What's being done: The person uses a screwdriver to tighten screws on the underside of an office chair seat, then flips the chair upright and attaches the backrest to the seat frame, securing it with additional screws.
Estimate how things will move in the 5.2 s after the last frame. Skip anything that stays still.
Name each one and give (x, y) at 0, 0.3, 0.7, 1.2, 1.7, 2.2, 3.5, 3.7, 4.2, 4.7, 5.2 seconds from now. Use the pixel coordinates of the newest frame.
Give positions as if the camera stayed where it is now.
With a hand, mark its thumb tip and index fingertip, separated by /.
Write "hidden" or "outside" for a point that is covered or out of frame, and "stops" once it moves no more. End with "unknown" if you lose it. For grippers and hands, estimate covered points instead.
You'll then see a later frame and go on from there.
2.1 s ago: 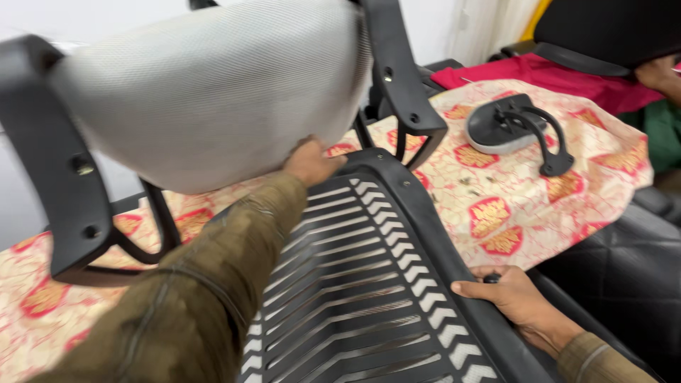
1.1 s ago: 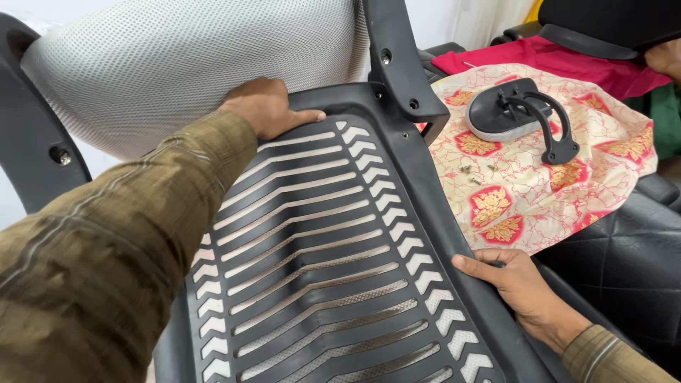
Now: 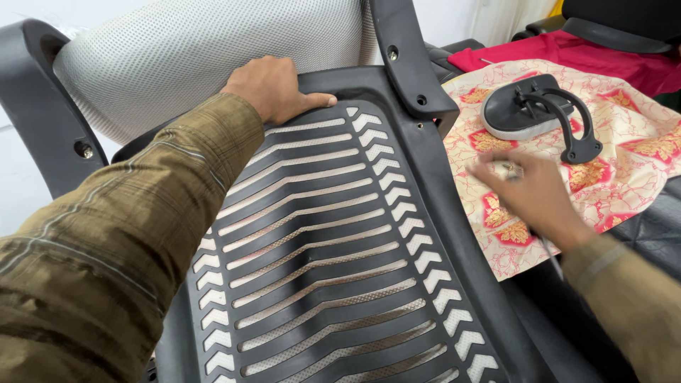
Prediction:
black slatted chair backrest: (319, 239) (319, 240) (321, 237) (309, 243) (315, 233) (315, 228) (318, 238) (319, 236) (312, 230) (308, 226) (309, 223)
grey mesh chair seat with armrests: (213, 53) (208, 53) (207, 47) (206, 48) (206, 48) (206, 48) (196, 54) (195, 52) (202, 54) (201, 50) (199, 46)
black-handled screwdriver: (545, 245) (533, 247) (523, 249) (509, 252) hidden hidden (469, 138) (467, 136) (469, 127) (471, 135) (465, 131)
left hand: (332, 103)/(285, 98) (326, 107)/(279, 98) (326, 105)/(277, 103) (326, 103)/(284, 98) (327, 96)/(291, 75) (322, 94)/(292, 71) (353, 86)/(319, 75) (362, 87)/(338, 62) (364, 94)/(337, 78) (362, 92)/(334, 73) (360, 86)/(329, 67)
right hand: (473, 173)/(482, 165) (397, 122)/(425, 73) (425, 128)/(435, 104) (455, 182)/(468, 181) unknown

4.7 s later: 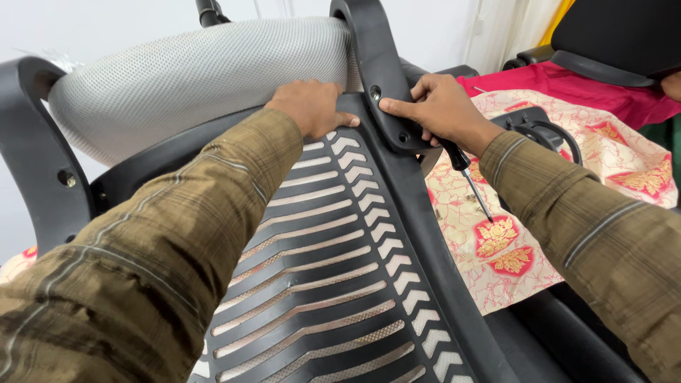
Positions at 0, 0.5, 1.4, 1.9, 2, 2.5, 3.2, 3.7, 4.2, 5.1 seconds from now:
black slatted chair backrest: (303, 250) (304, 247) (294, 253) (289, 253) stops
grey mesh chair seat with armrests: (208, 80) (205, 77) (195, 91) (195, 87) (191, 84) (203, 84) stops
black-handled screwdriver: (462, 167) (456, 163) (445, 157) (452, 163) (448, 163) (457, 157) (446, 162) (432, 45) (392, 37) hidden
left hand: (359, 123)/(333, 104) (358, 117)/(328, 98) (355, 120)/(343, 85) (356, 124)/(349, 89) (357, 123)/(350, 88) (362, 121)/(328, 106) (374, 101)/(331, 102) (376, 102)/(334, 102) (374, 106)/(335, 112) (354, 103)/(332, 110)
right hand: (385, 105)/(413, 107) (374, 118)/(378, 90) (382, 89)/(389, 74) (381, 100)/(387, 108) (379, 101)/(388, 109) (377, 98)/(391, 104) (377, 93)/(391, 105) (427, 37)/(436, 44) (417, 19)/(428, 25) unknown

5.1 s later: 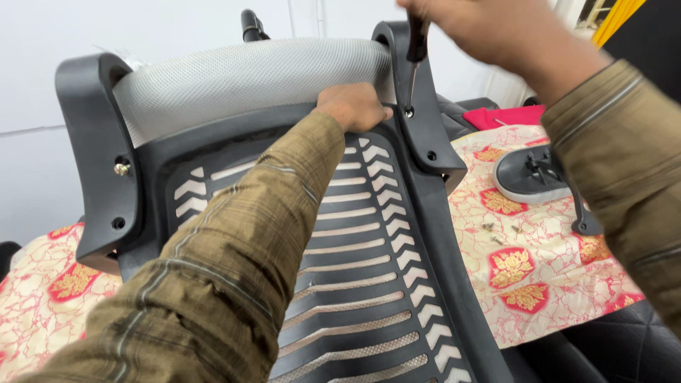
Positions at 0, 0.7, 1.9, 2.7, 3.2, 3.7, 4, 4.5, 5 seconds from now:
black-handled screwdriver: hidden (429, 16) (466, 62) (437, 30) (441, 28) (447, 37) (440, 41) (439, 37) (442, 54)

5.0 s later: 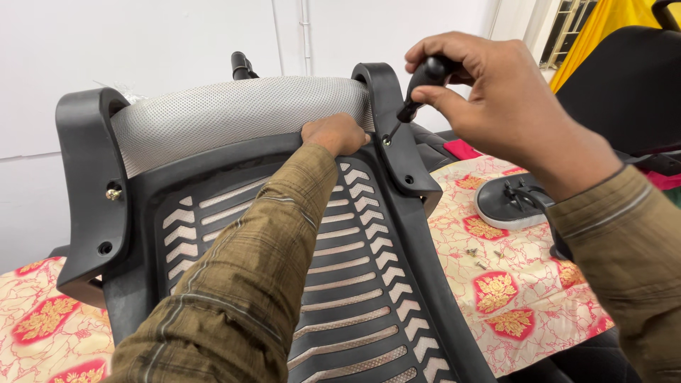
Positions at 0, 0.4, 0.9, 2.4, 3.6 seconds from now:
black-handled screwdriver: (417, 96) (410, 83) (417, 88) (421, 79) (413, 230)
left hand: (367, 138)/(349, 141) (366, 137)/(348, 140) (366, 137)/(348, 140) (364, 136)/(345, 139) (335, 152)/(335, 131)
right hand: (419, 92)/(415, 61) (415, 72)/(412, 24) (411, 72)/(432, 42) (417, 60)/(427, 29) (330, 150)/(332, 133)

